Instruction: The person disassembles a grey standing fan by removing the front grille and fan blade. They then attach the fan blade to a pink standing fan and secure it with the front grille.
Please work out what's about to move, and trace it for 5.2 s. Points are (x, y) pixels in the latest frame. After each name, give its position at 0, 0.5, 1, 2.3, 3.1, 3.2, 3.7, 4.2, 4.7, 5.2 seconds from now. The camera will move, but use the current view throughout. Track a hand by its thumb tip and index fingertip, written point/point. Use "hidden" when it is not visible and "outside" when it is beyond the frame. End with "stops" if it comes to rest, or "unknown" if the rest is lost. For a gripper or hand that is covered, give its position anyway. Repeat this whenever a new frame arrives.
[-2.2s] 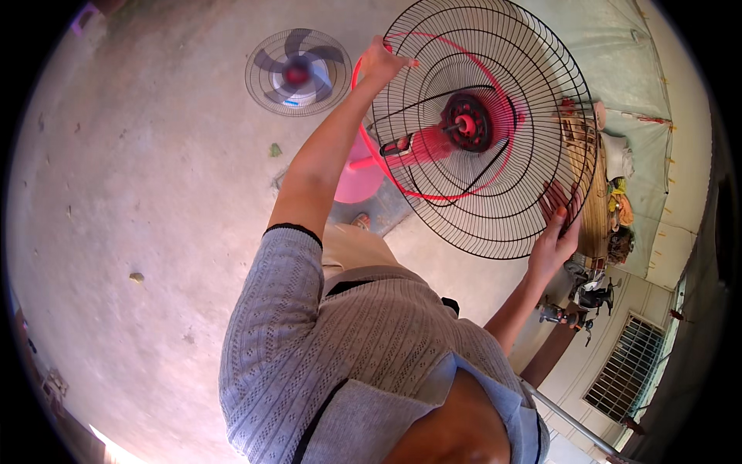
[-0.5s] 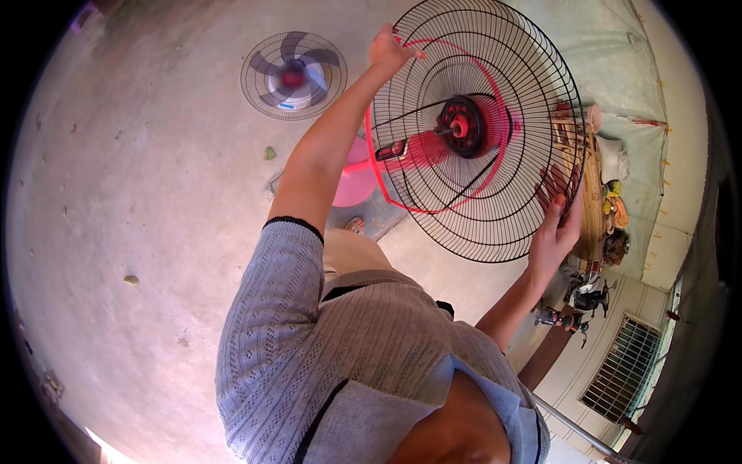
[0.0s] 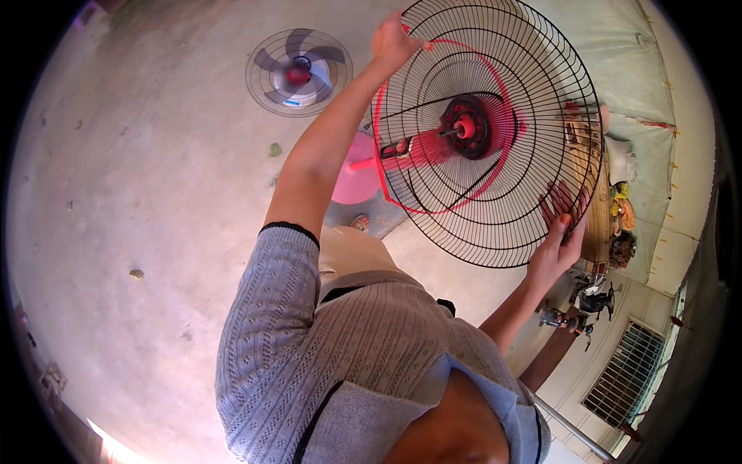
black wire rear fan grille: (482, 130) (480, 129) (482, 127) (489, 125) (464, 113) (466, 113) (477, 123) (475, 129) (470, 124) (472, 130)
red plastic locking nut: (405, 29) (417, 17) (442, 7) hidden (396, 32) (400, 27) (412, 17) (398, 30) (375, 58) (367, 79)
left hand: (431, 48)/(399, 17) (438, 39)/(418, 8) (460, 32)/outside (464, 135)/(449, 120) (411, 44)/(402, 23) (415, 41)/(406, 20) (425, 28)/(417, 27) (412, 42)/(404, 41) (386, 69)/(380, 70) (379, 89)/(374, 92)
right hand: (568, 211)/(583, 190) (541, 235)/(566, 217) (520, 235)/(555, 224) (545, 200)/(586, 191) (548, 205)/(560, 196) (547, 208)/(559, 199) (543, 237)/(554, 224) (560, 213)/(576, 204) (582, 141)/(581, 130) (573, 125)/(569, 112)

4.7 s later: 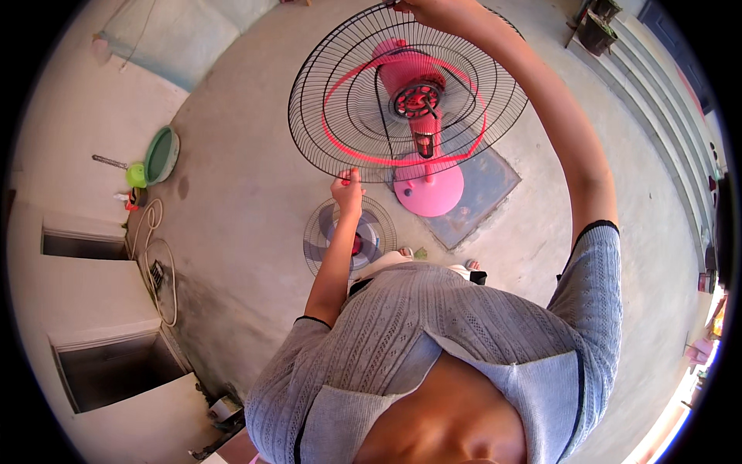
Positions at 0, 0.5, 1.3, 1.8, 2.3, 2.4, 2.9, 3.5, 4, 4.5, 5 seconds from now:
black wire rear fan grille: (409, 94) (411, 90) (417, 88) (419, 87) (426, 85) (429, 84) (422, 86) (417, 92) stops
red plastic locking nut: (345, 181) (366, 184) (333, 131) (295, 71) (341, 51) (344, 46) (352, 42) hidden hidden hidden (316, 52)
left hand: (354, 170)/(356, 174) (374, 172)/(376, 175) (387, 173)/(384, 177) (330, 66)/(305, 51) (361, 43)/(350, 44) (362, 41)/(350, 41) (374, 42)/(365, 38) (385, 49)/(384, 54) (383, 54)/(381, 60) (381, 57)/(378, 61) (333, 41)/(336, 46)
right hand: (414, 4)/(403, 5) (396, 10)/(383, 14) (388, 18)/(376, 21) (379, 22)/(358, 22) (454, 87)/(477, 73) (433, 111)/(457, 101) (408, 103)/(435, 96) (405, 107)/(448, 91) (407, 104)/(445, 87) (406, 109)/(444, 83) (403, 113)/(444, 83)

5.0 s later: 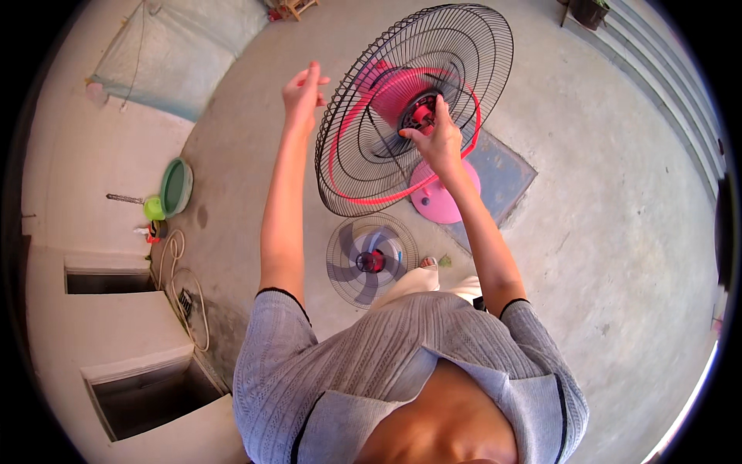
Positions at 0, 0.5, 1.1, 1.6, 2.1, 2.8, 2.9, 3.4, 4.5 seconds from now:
red plastic locking nut: (303, 84) (421, 164) (433, 138) (449, 138) (449, 128) (432, 111) stops
left hand: (317, 70)/(322, 74) (406, 134)/(436, 136) (412, 114)/(433, 110) (420, 110)/(428, 110) (417, 107)/(429, 111) (414, 110)/(432, 108) (412, 108)/(431, 105) (422, 136)/(424, 122) (334, 98)/(341, 65)
right hand: (404, 134)/(442, 97) (428, 121)/(441, 108) (429, 151)/(430, 129) (442, 147)/(447, 124) (436, 140)/(451, 119) (427, 123)/(441, 101) (426, 123)/(439, 101) (424, 123)/(439, 104) (416, 117)/(447, 120)

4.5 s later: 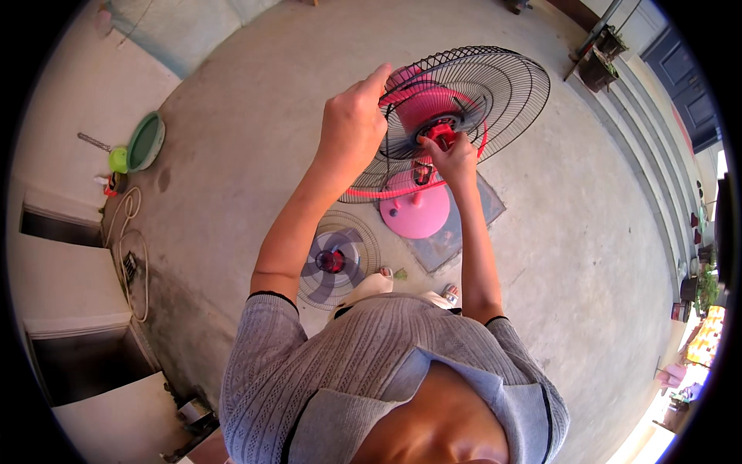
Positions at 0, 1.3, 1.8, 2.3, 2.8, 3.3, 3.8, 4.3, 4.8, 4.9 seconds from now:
right hand: (425, 135)/(451, 144) (434, 130)/(450, 136) (427, 134)/(455, 136) (429, 139)/(456, 139) (444, 127)/(442, 140) (436, 135)/(454, 139) (434, 129)/(450, 137) (444, 128)/(440, 142) (439, 127)/(441, 143) (435, 131)/(453, 136)

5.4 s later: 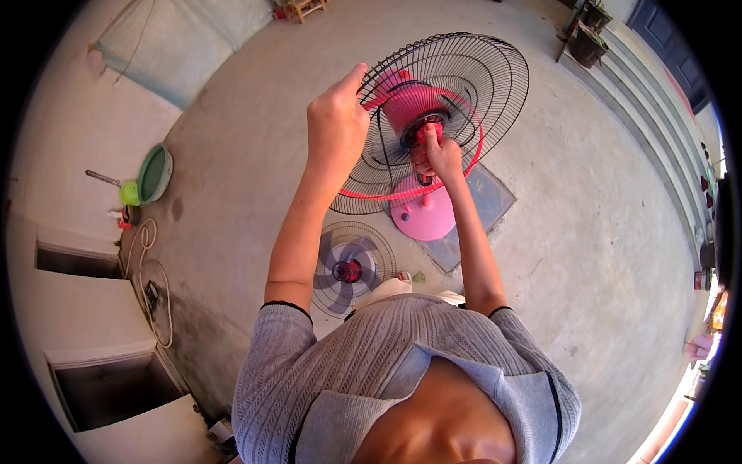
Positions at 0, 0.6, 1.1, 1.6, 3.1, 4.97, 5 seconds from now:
black wire rear fan grille: (425, 122) (429, 124) (425, 125) (427, 123) (423, 126) (426, 137) (426, 137)
left hand: (351, 95)/(363, 66) (353, 96)/(365, 67) (352, 95)/(364, 67) (354, 94)/(367, 66) (366, 96)/(369, 70) (393, 79)/(394, 87) (393, 78)/(393, 86)

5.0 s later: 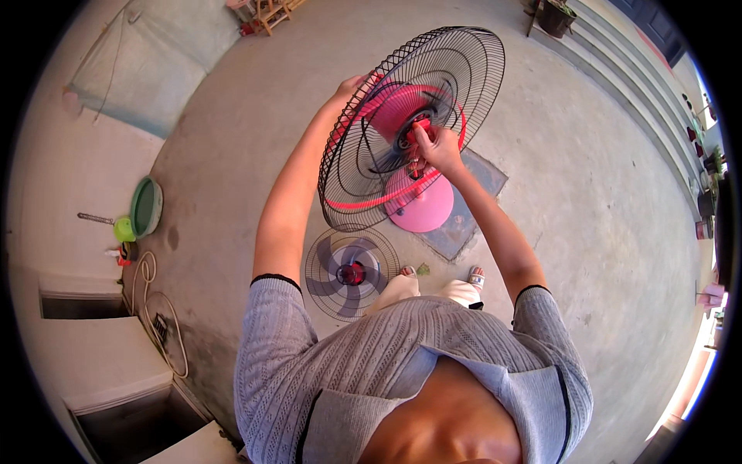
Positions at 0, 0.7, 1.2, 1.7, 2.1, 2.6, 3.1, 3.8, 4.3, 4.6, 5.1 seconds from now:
red plastic locking nut: (420, 129) (421, 133) (416, 130) (421, 133) (400, 138) (408, 138) hidden hidden hidden hidden hidden
left hand: (373, 74)/(375, 82) (379, 72)/(382, 85) (356, 71)/(354, 78) (431, 156)/(424, 158) (398, 129)/(399, 145) (403, 130)/(409, 141) (416, 134)/(411, 147) (417, 145)/(399, 157) (419, 147)/(405, 162) (417, 148)/(393, 167) (412, 146)/(400, 161)
right hand: (413, 129)/(420, 139) (426, 123)/(423, 144) (429, 127)/(420, 144) (546, 75)/(544, 64) (560, 77)/(552, 73) (416, 73)/(387, 53) (395, 104)/(352, 112) (390, 115)/(339, 128) (397, 119)/(349, 126) (393, 117)/(352, 121) (346, 99)/(351, 120)

